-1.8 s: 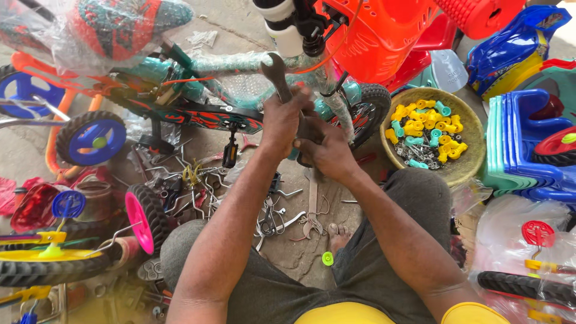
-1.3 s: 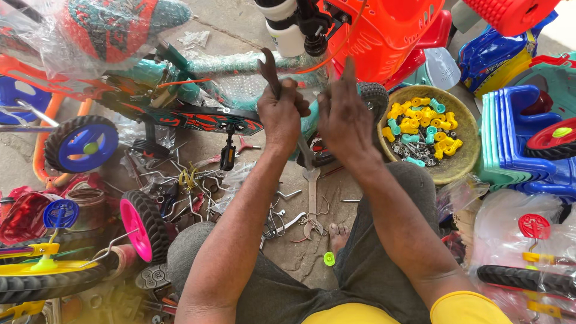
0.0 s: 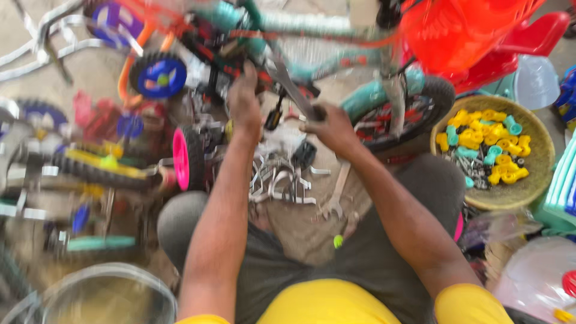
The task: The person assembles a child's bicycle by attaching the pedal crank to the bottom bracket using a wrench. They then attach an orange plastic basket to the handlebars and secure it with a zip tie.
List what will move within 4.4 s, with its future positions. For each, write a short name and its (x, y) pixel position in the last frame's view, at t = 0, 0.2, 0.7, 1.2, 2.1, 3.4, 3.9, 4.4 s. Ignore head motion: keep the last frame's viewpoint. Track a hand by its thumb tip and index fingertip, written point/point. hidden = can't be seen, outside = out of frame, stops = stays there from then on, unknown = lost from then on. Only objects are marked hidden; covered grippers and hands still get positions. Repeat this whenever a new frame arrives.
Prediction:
long dark open-ended wrench: (302, 102) (314, 93) (326, 66) (323, 74) (382, 94) (325, 135) (324, 121) (330, 117)
teal and orange child's bicycle: (279, 52) (279, 52) (279, 52) (279, 52) outside outside (325, 18) (300, 43)
black bicycle pedal: (273, 119) (273, 119) (270, 111) (271, 109) (277, 100) stops
left hand: (246, 73)/(263, 84) (265, 95)/(258, 100) (285, 109)/(269, 107) (286, 113)/(273, 114) outside outside unknown
right hand: (301, 129)/(309, 112) (307, 111)/(317, 102) (316, 78)/(329, 64) (316, 82)/(324, 68) (370, 105)/(377, 96) (332, 144)/(326, 137) (322, 130)/(328, 121) (317, 118)/(325, 118)

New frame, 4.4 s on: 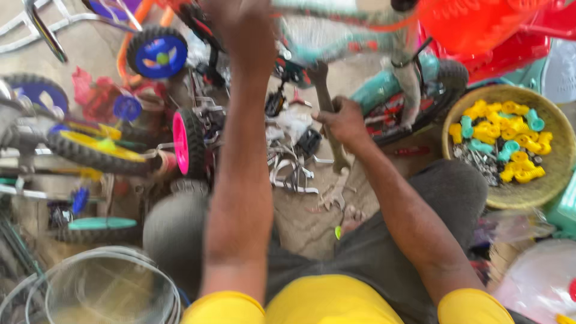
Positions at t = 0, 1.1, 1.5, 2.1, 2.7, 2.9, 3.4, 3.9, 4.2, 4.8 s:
long dark open-ended wrench: (328, 115) (323, 82) (330, 70) (334, 67) (329, 64) (321, 70) (327, 93) (318, 91) (325, 108) (315, 110)
black bicycle pedal: (274, 104) (273, 107) (270, 105) (246, 82) (290, 100) (289, 100) (285, 95) stops
left hand: (245, 7)/(241, 20) (276, 100)/(274, 102) (272, 97)/(267, 99) (250, 74)/(246, 73) (294, 91)/(290, 89) (291, 90)/(286, 86) (284, 87)/(277, 82) (279, 84)/(273, 81) (277, 83)/(269, 82) (273, 83)/(269, 85)
right hand: (313, 116)/(322, 115) (320, 77)/(317, 77) (322, 59)/(327, 57) (329, 64)/(329, 63) (326, 64)/(327, 56) (323, 72)/(323, 63) (338, 96)/(335, 92) (319, 95)/(322, 86) (335, 121)/(338, 110) (317, 135)/(320, 105)

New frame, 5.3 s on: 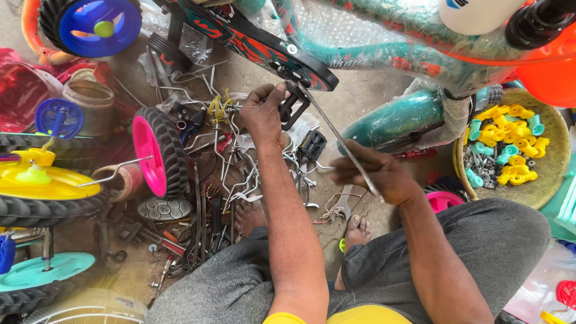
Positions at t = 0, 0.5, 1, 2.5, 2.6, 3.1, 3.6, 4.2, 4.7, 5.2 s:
long dark open-ended wrench: (337, 136) (327, 138) (361, 102) (331, 129) (335, 129) (346, 124) (338, 132) (331, 122) (333, 135) (348, 137)
black bicycle pedal: (292, 105) (296, 104) (285, 97) (286, 101) (287, 98) (301, 98) (296, 108) stops
left hand: (282, 87)/(273, 87) (287, 89)/(274, 81) (268, 81)/(270, 79) (276, 78)/(285, 86) (279, 77)/(287, 87) (288, 75)/(300, 82) (285, 137)/(272, 137) (314, 289)/(310, 277) (328, 287)/(324, 284) (301, 249)/(304, 242)
right hand: (356, 177)/(345, 141) (322, 156)/(328, 138) (370, 117)/(367, 105) (333, 136)/(332, 123) (336, 134)/(334, 119) (348, 130)/(346, 117) (339, 133)/(338, 125) (336, 128)/(333, 122) (333, 146)/(335, 135) (348, 147)/(349, 135)

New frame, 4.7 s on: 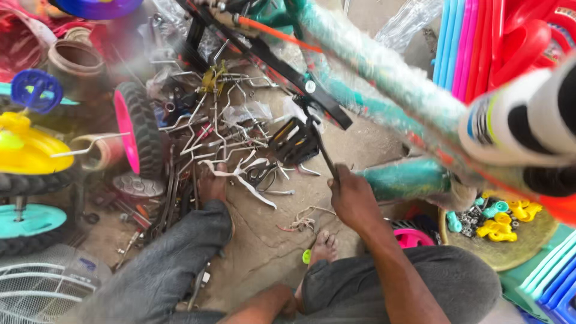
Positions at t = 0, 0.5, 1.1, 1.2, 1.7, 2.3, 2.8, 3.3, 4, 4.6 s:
long dark open-ended wrench: (334, 173) (349, 178) (354, 176) (356, 184) (354, 184) (369, 171) (390, 190) (357, 134) (328, 154) (379, 172)
teal and orange child's bicycle: (342, 65) (342, 65) (342, 65) (342, 65) (356, 92) (361, 77) (371, 86) (333, 65) stops
black bicycle pedal: (293, 141) (293, 141) (330, 163) (331, 167) (317, 170) (343, 161) (324, 158) (297, 143) (295, 144) (301, 143)
left hand: (296, 305)/(293, 299) (279, 262)/(284, 255) (335, 155)/(317, 137) (337, 163)/(335, 152) (328, 164)/(327, 161) (352, 156)/(352, 154) (336, 151)/(337, 147) (310, 138)/(308, 131) (309, 139)/(308, 133) (313, 141)/(314, 133)
right hand: (331, 184)/(337, 173) (346, 188)/(350, 175) (350, 175)/(353, 167) (350, 177)/(353, 171) (338, 180)/(344, 178) (360, 168)/(367, 166) (366, 176)/(367, 170) (332, 138)/(332, 143) (315, 154)/(319, 152) (368, 173)/(363, 155)

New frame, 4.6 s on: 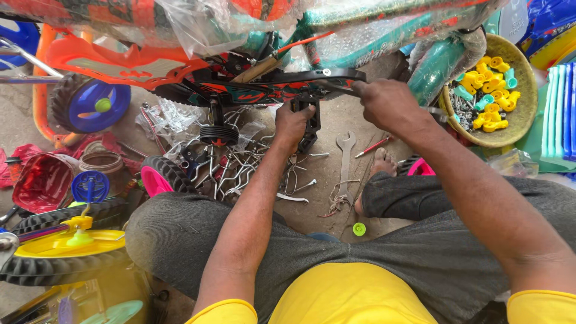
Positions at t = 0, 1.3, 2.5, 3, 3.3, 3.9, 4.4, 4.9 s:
long dark open-ended wrench: (378, 98) (342, 125) (338, 130) (333, 130) (345, 123) (370, 111) (357, 107) (326, 128)
black bicycle pedal: (306, 115) (327, 126) (326, 117) (301, 123) (303, 116) (301, 118) stops
left hand: (314, 109)/(311, 105) (323, 113)/(328, 104) (330, 99)/(330, 92) (310, 108)/(308, 102) (311, 109)/(306, 102) (309, 116)/(300, 109) stops
right hand: (370, 104)/(358, 95) (324, 123)/(322, 111) (334, 134)/(333, 132) (326, 133)/(326, 131) (333, 125)/(340, 120) (347, 110)/(349, 111) (338, 109)/(335, 108) (317, 128)/(314, 121)

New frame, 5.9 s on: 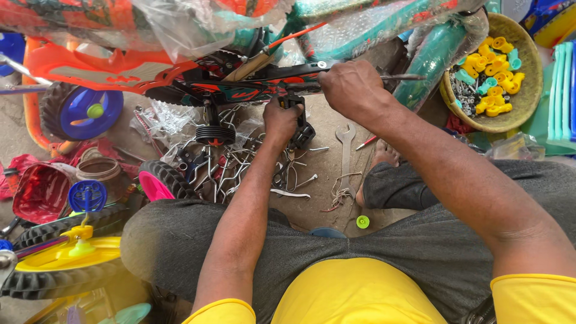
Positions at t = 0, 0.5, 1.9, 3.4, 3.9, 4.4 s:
long dark open-ended wrench: (360, 78) (338, 86) (304, 63) (334, 111) (340, 68) (271, 79)
right hand: (330, 83)/(329, 84) (328, 94)/(323, 95) (297, 92)/(298, 86) (329, 114)/(324, 103) (318, 90)/(325, 90) (282, 102)/(287, 95)

